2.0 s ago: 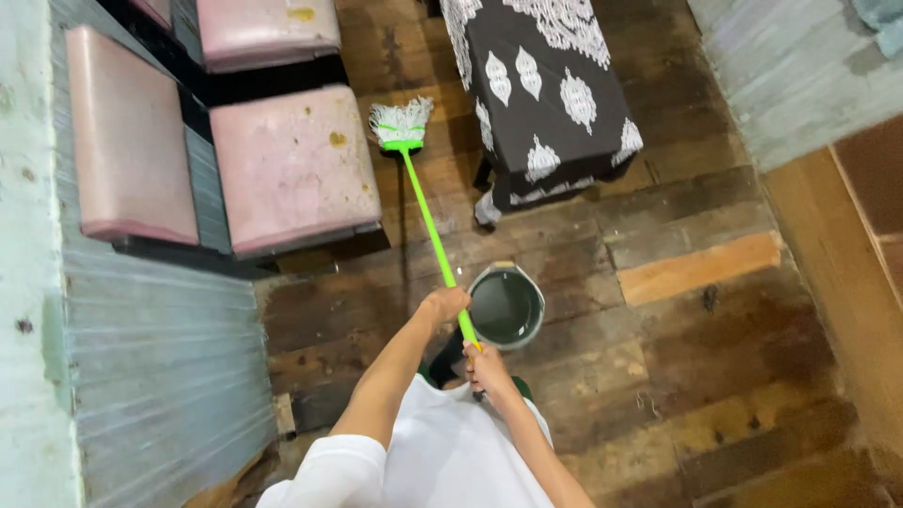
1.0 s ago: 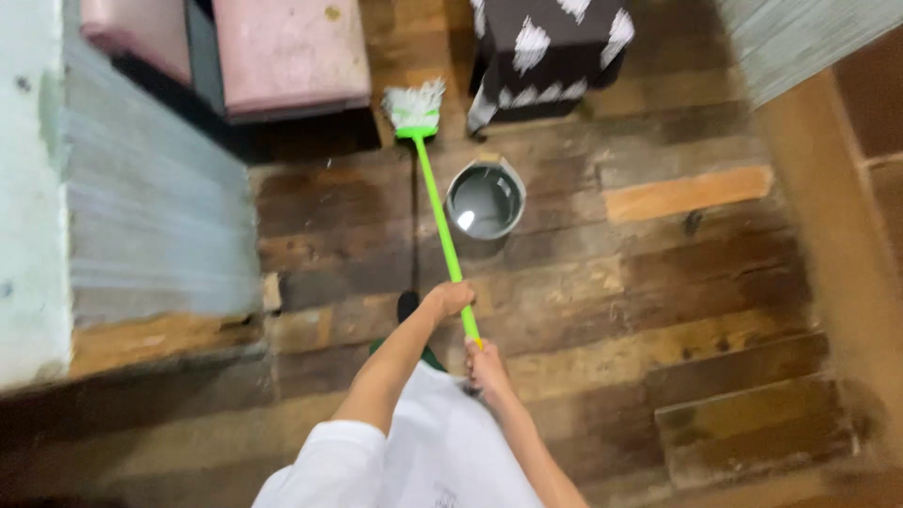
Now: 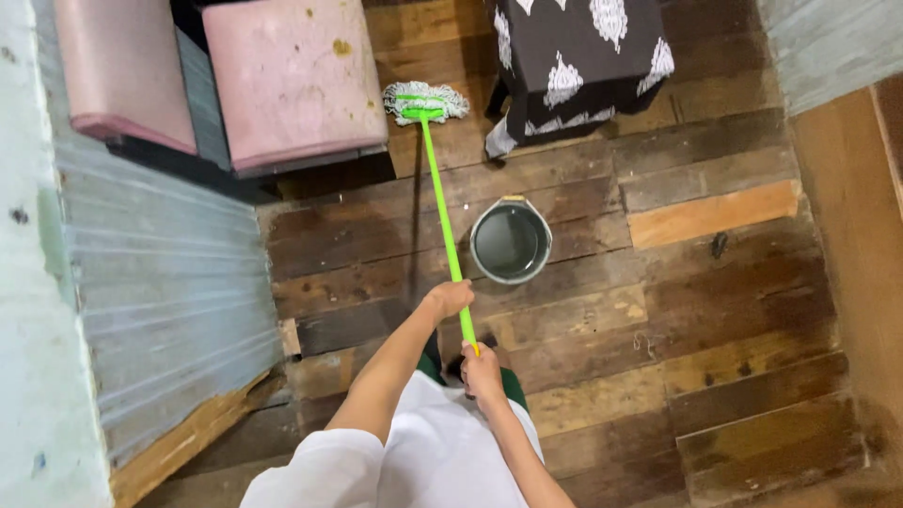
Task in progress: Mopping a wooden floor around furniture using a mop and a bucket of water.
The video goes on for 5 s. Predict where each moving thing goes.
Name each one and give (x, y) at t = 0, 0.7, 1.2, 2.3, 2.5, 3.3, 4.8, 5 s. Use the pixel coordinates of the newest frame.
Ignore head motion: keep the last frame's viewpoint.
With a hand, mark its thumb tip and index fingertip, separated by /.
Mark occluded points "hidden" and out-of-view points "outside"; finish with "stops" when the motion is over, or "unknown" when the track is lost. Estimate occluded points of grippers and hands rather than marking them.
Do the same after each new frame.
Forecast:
green-handled string mop: (447, 233) (443, 130) (426, 29) (420, 101) (413, 151) (393, 284) (412, 144) (427, 132)
left hand: (461, 301)/(462, 303) (454, 199)/(451, 202) (434, 113)/(434, 115) (422, 185)/(424, 188) (413, 230)/(414, 236) (385, 366)/(383, 367) (407, 225)/(406, 227) (423, 199)/(426, 202)
right hand: (465, 339)/(464, 354) (455, 211)/(452, 223) (432, 103)/(427, 118) (408, 193)/(401, 207) (391, 251)/(383, 262) (358, 412)/(351, 423) (389, 235)/(384, 246) (412, 206)/(405, 217)

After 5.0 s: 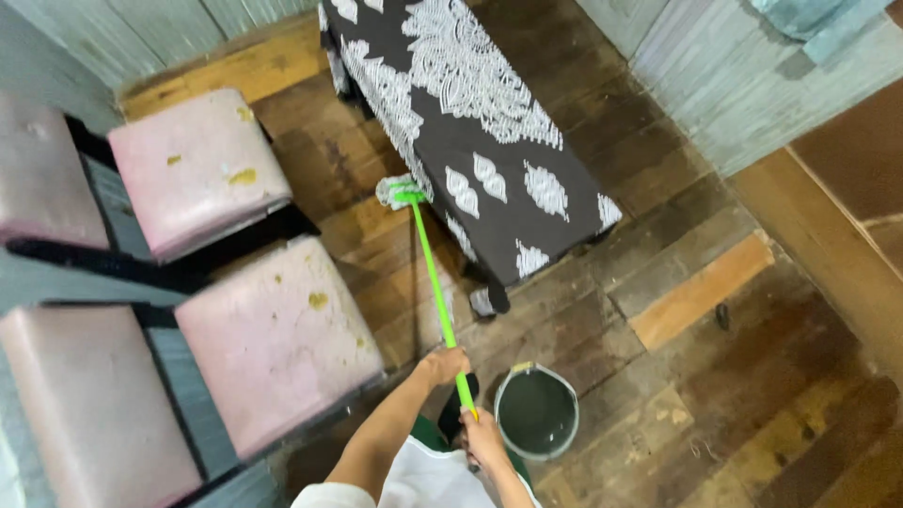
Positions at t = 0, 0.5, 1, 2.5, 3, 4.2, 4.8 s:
green-handled string mop: (443, 310) (433, 252) (429, 219) (466, 475) (468, 470) (455, 287) (449, 330)
left hand: (459, 370)/(463, 372) (447, 304)/(447, 308) (440, 285)/(443, 286) outside outside (459, 347)/(464, 346) (464, 394)/(465, 393)
right hand: (464, 402)/(462, 416) (449, 321)/(448, 335) (447, 294)/(447, 304) outside outside (468, 369)/(464, 381) (462, 440)/(467, 455)

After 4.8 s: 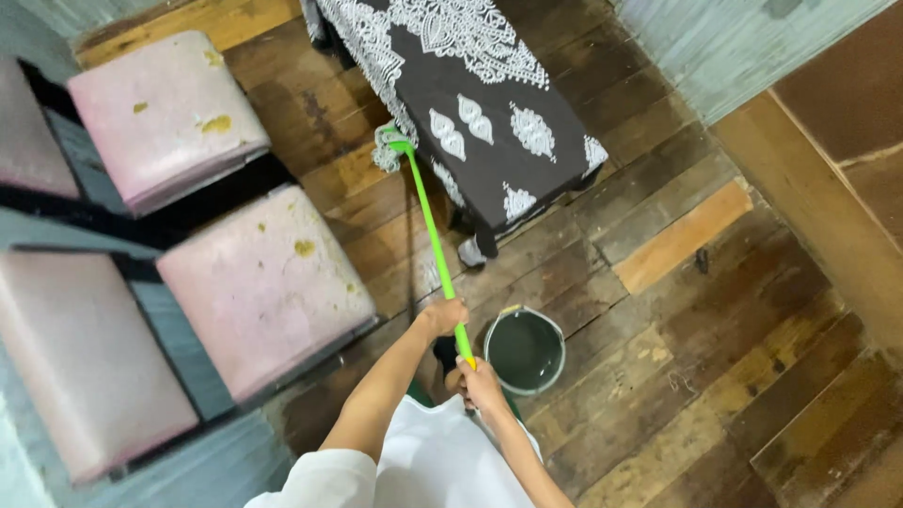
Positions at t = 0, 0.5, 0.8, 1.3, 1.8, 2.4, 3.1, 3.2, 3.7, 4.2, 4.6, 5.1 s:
green-handled string mop: (440, 261) (455, 350) (464, 385) (465, 375) (436, 281) (434, 203) (407, 169) (408, 187) (418, 233) (458, 340) (457, 357) (444, 299)
left hand: (455, 324)/(456, 324) (476, 418)/(477, 418) (484, 453)/(485, 453) (486, 431)/(487, 433) (455, 336)/(455, 339) (452, 264)/(454, 265) (424, 211)/(426, 213) (428, 226)/(426, 228) (439, 305)/(445, 300) (481, 407)/(480, 409) (480, 427)/(483, 428) (462, 357)/(465, 358)
right hand: (457, 356)/(462, 370) (486, 477)/(485, 491) outside (502, 493)/outside (455, 373)/(453, 386) (461, 268)/(461, 281) (418, 223)/(417, 237) (420, 246)/(417, 257) (447, 327)/(446, 340) (499, 462)/(496, 474) (500, 486)/(497, 501) (474, 396)/(471, 409)

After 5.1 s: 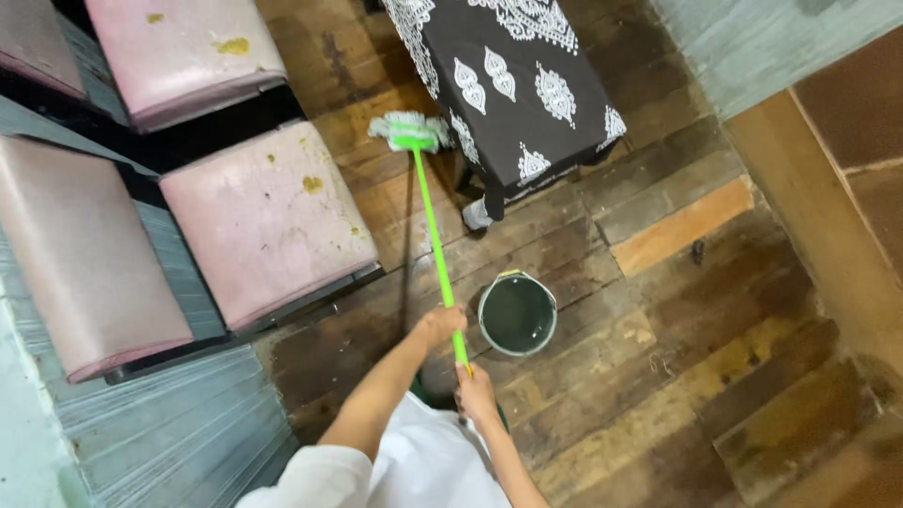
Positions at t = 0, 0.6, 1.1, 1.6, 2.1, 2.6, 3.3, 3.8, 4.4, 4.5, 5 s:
green-handled string mop: (442, 268) (444, 198) (435, 133) (416, 89) (431, 154) (436, 253) (448, 363) (476, 403) (445, 314) (438, 292) (433, 212)
left hand: (451, 328)/(455, 330) (458, 264)/(460, 264) (444, 188)/(443, 190) (430, 152)/(431, 154) (444, 218)/(448, 221) (455, 309)/(455, 308) (464, 427)/(466, 432) (493, 480)/(492, 477) (454, 370)/(456, 369) (453, 351)/(454, 352) (456, 271)/(452, 276)
right hand: (459, 361)/(455, 374) (471, 270)/(469, 283) (453, 183)/(453, 196) (432, 141)/(430, 155) (459, 224)/(455, 238) (465, 342)/(463, 355) (483, 498)/(476, 505) outside (473, 423)/(465, 437) (465, 399)/(458, 413) (463, 289)/(458, 304)

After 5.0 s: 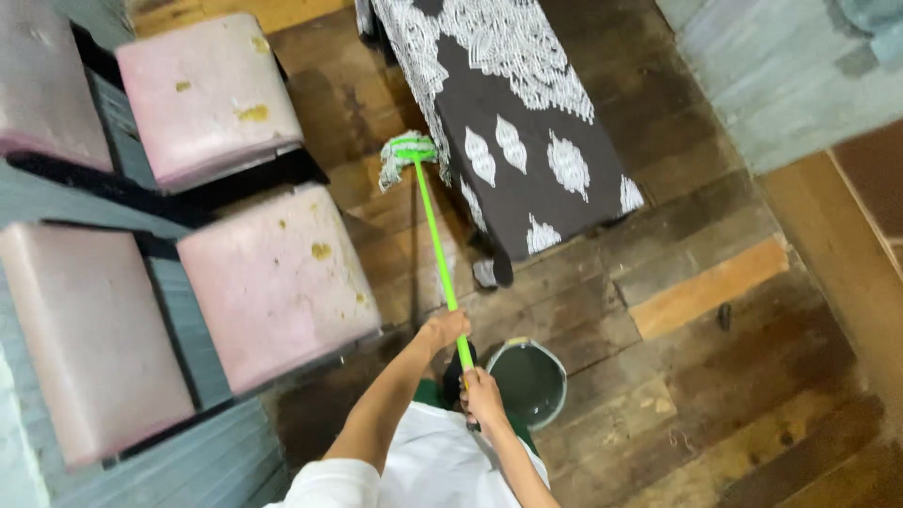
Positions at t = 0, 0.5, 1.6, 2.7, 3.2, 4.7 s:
green-handled string mop: (444, 275) (440, 171) (446, 292) (474, 492) (465, 462) (441, 184)
left hand: (465, 331)/(461, 335) (449, 234)/(457, 236) (464, 356)/(468, 353) outside outside (448, 243)/(454, 246)
right hand: (467, 366)/(461, 381) (459, 236)/(454, 250) (470, 401)/(465, 414) outside outside (453, 252)/(451, 267)

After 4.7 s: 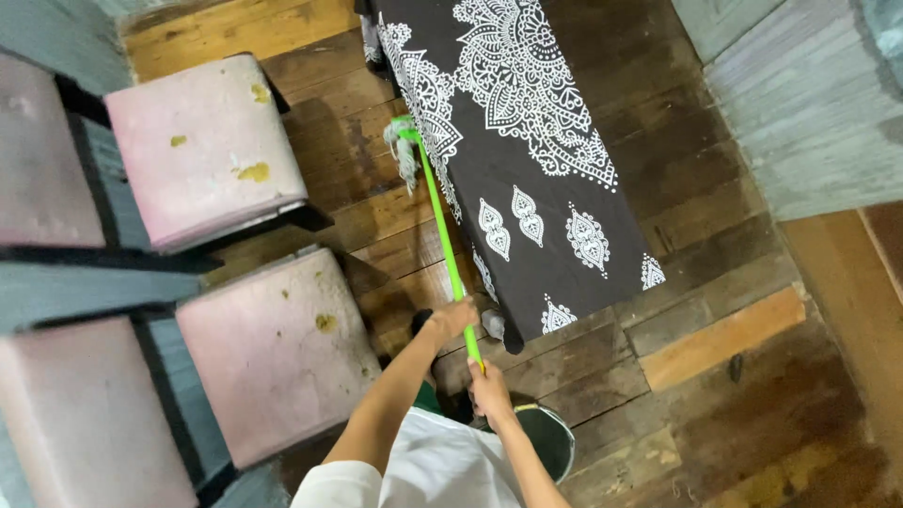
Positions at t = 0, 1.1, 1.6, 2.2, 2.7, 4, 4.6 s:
green-handled string mop: (453, 268) (464, 359) (463, 464) outside outside (459, 362) (430, 261)
left hand: (460, 323)/(466, 325) (480, 417)/(480, 417) outside outside outside (480, 411)/(476, 408) (439, 320)/(445, 321)
right hand: (470, 358)/(468, 372) (492, 491)/(489, 504) outside outside outside (480, 483)/(482, 499) (445, 353)/(445, 365)

